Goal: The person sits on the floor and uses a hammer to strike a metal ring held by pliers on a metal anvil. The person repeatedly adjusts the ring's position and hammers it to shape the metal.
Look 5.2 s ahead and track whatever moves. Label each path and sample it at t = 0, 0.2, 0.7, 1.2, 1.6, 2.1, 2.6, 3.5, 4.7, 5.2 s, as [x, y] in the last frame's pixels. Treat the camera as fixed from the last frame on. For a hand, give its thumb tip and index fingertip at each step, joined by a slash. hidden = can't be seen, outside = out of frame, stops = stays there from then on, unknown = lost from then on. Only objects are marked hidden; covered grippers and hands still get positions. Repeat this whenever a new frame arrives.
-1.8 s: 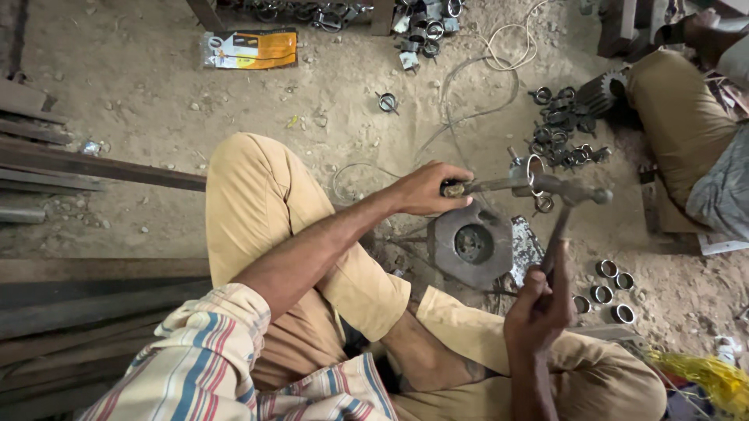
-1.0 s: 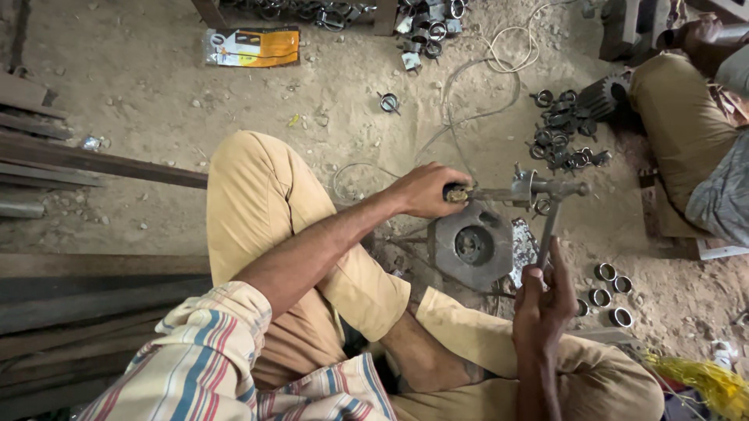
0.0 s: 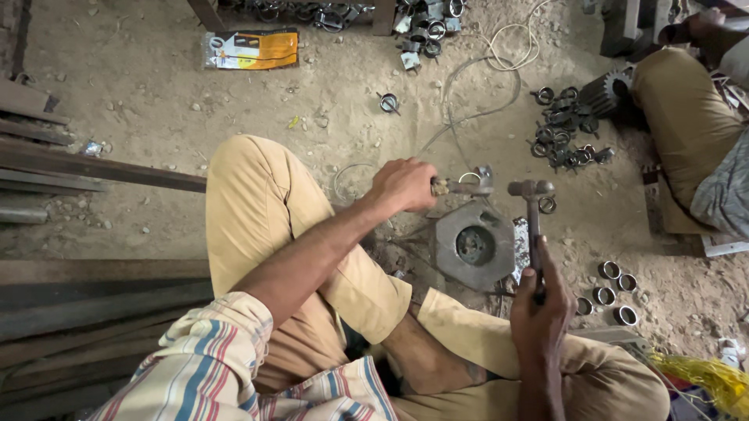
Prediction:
ball-peen hammer: [534, 216] [537, 217] [514, 219] [513, 221] [515, 230] [511, 243] [514, 243] [508, 235] [490, 229] [486, 232]
pliers: [451, 187] [445, 191] [455, 208] [457, 206] [457, 166] [463, 175] [457, 201] [438, 198] [440, 202] [434, 194]
metal ring with tabs: [476, 181] [478, 188] [474, 207] [476, 213] [475, 219] [480, 225] [476, 215] [469, 209] [466, 214] [460, 204]
left hand: [419, 195]/[421, 193] [427, 180]/[430, 186] [440, 196]/[437, 197] [449, 202]/[446, 197] [462, 205]/[451, 190] [465, 216]/[460, 200] [445, 201]/[458, 179] [428, 214]/[435, 199] [421, 214]/[409, 221] [418, 206]/[406, 209]
right hand: [531, 272]/[544, 238] [534, 274]/[548, 239] [522, 272]/[528, 237] [522, 271]/[527, 237] [525, 280]/[527, 246] [522, 287]/[521, 250] [524, 286]/[522, 250] [519, 284]/[518, 248] [503, 274]/[505, 238] [500, 277]/[502, 242]

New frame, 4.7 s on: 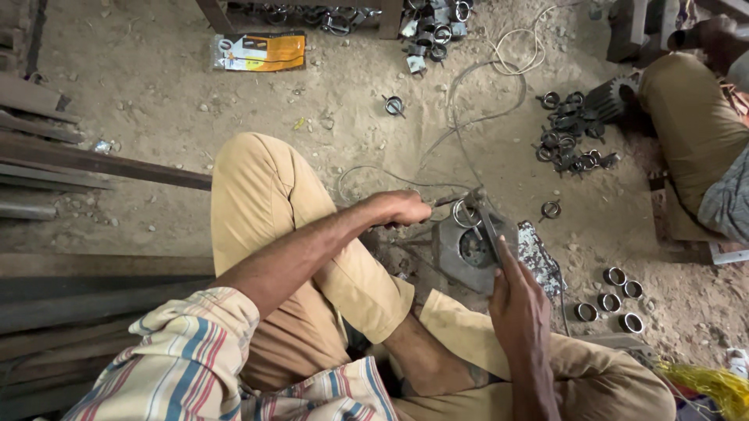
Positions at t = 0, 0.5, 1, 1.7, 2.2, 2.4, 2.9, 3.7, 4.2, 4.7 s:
ball-peen hammer: [488, 226] [484, 229] [481, 226] [503, 222] [483, 222] [486, 221] [493, 224] [548, 211] stops
pliers: [440, 201] [435, 193] [435, 189] [428, 180] [428, 180] [427, 179] [426, 178] [449, 147] [454, 157] [453, 175]
metal ring with tabs: [466, 213] [461, 203] [463, 198] [454, 188] [454, 189] [453, 189] [452, 186] [492, 150] [496, 160] [487, 184]
left hand: [421, 213]/[410, 220] [418, 205]/[407, 208] [423, 207]/[418, 214] [412, 195]/[403, 193] [411, 197]/[400, 202] [410, 195]/[399, 197] [412, 195]/[400, 202] [431, 170]/[436, 133] [434, 182]/[440, 154] [433, 197]/[438, 167]
right hand: [500, 271]/[503, 235] [498, 273]/[500, 239] [496, 272]/[497, 238] [509, 268]/[519, 237] [499, 266]/[499, 230] [500, 270]/[500, 233] [506, 267]/[507, 231] [541, 260]/[557, 229] [537, 259]/[554, 228] [544, 257]/[559, 225]

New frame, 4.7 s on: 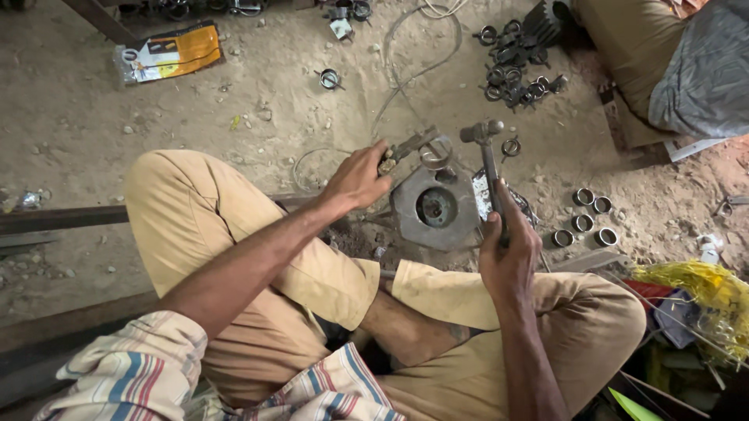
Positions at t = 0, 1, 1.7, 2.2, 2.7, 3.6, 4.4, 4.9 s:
ball-peen hammer: [489, 166] [454, 184] [456, 180] [458, 189] [455, 197] [462, 191] [454, 185] [447, 191]
pliers: [400, 151] [395, 180] [380, 173] [372, 172] [370, 171] [375, 155] stops
metal ring with tabs: [435, 152] [428, 171] [421, 172] [425, 176] [422, 188] [423, 162] [425, 164] [424, 171]
left hand: [384, 177]/[384, 146] [383, 192]/[384, 195] [362, 195]/[368, 183] [346, 189]/[344, 189] [345, 180]/[347, 179] [348, 160]/[372, 134] [346, 159]/[374, 135] [347, 159]/[378, 141]
right hand: [497, 214]/[504, 180] [471, 221]/[467, 189] [475, 224]/[472, 189] [477, 229]/[471, 195] [479, 232]/[471, 201] [485, 231]/[478, 200] [475, 233]/[469, 197] [475, 238]/[464, 203]

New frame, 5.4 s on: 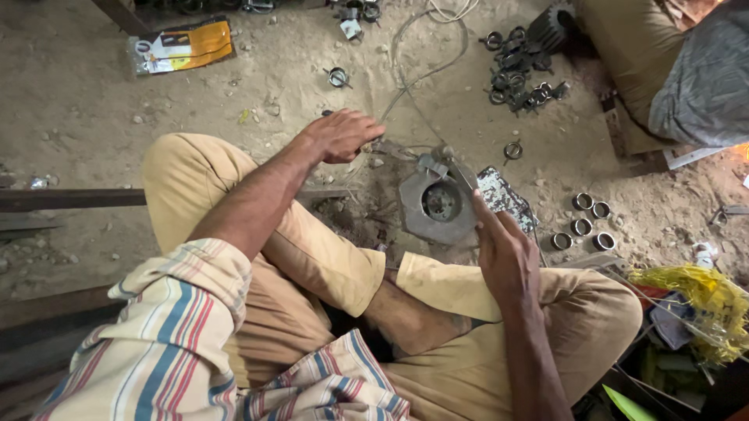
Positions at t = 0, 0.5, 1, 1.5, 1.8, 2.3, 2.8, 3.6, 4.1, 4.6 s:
left hand: [350, 146]/[379, 128] [346, 146]/[378, 125] [346, 142]/[376, 128] [346, 142]/[372, 130] [343, 140]/[368, 132] [347, 142]/[368, 128] [344, 141]/[361, 133] stops

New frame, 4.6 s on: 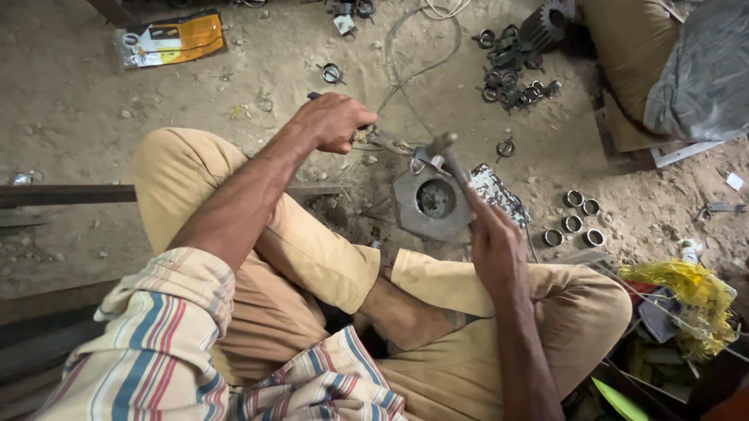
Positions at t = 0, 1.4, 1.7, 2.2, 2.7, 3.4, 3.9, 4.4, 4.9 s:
ball-peen hammer: [458, 171] [458, 175] [458, 177] [458, 178] [462, 176] [471, 172] [489, 162] [457, 175] [455, 183]
pliers: [377, 138] [376, 139] [373, 141] [374, 142] [371, 141] [372, 140] [365, 144] [360, 145] [356, 148]
left hand: [342, 140]/[355, 129] [346, 144]/[363, 126] [343, 147]/[360, 128] [339, 144]/[357, 128] [338, 144]/[356, 129] [339, 142]/[357, 127] [336, 149]/[354, 131] [331, 148]/[349, 133] [322, 152]/[341, 132]
right hand: [480, 220]/[474, 186] [475, 220]/[471, 188] [476, 221]/[474, 189] [480, 222]/[475, 190] [484, 220]/[476, 191] [486, 210]/[483, 183] [498, 204]/[500, 178] [476, 215]/[475, 181] [467, 213]/[465, 183]

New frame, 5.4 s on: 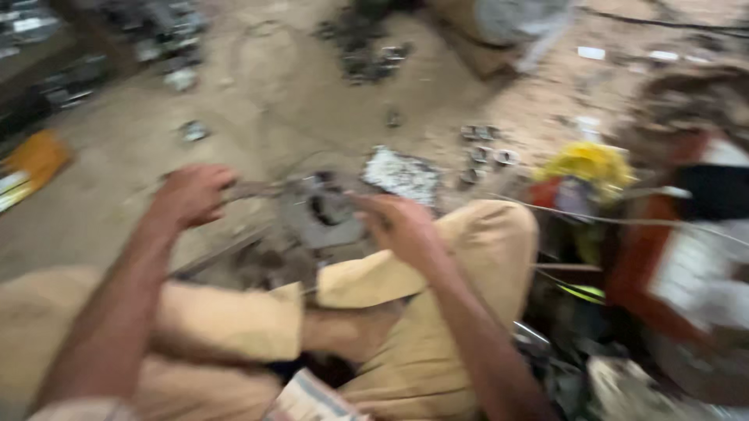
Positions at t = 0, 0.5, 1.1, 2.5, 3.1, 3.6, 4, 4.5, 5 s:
ball-peen hammer: [345, 196] [342, 184] [339, 199] [350, 185] stops
pliers: [248, 189] [263, 188] [261, 189] [274, 194] [256, 181] [261, 181] [265, 183] [270, 189] [278, 196]
metal ring with tabs: [303, 187] [308, 188] [305, 195] [316, 178] [307, 175] [307, 175] [313, 180] [316, 180] [322, 179]
left hand: [218, 208]/[227, 187] [233, 200]/[244, 181] [231, 203]/[241, 185] [250, 212]/[265, 204] [231, 186]/[248, 168] [228, 199]/[247, 161] [227, 200]/[250, 164] [234, 201]/[257, 167] [248, 222]/[266, 176]
right hand: [360, 217]/[348, 194] [374, 211]/[364, 186] [371, 216]/[363, 198] [372, 203]/[367, 183] [372, 201]/[368, 183] [367, 203]/[360, 183] [370, 203]/[364, 184] stops

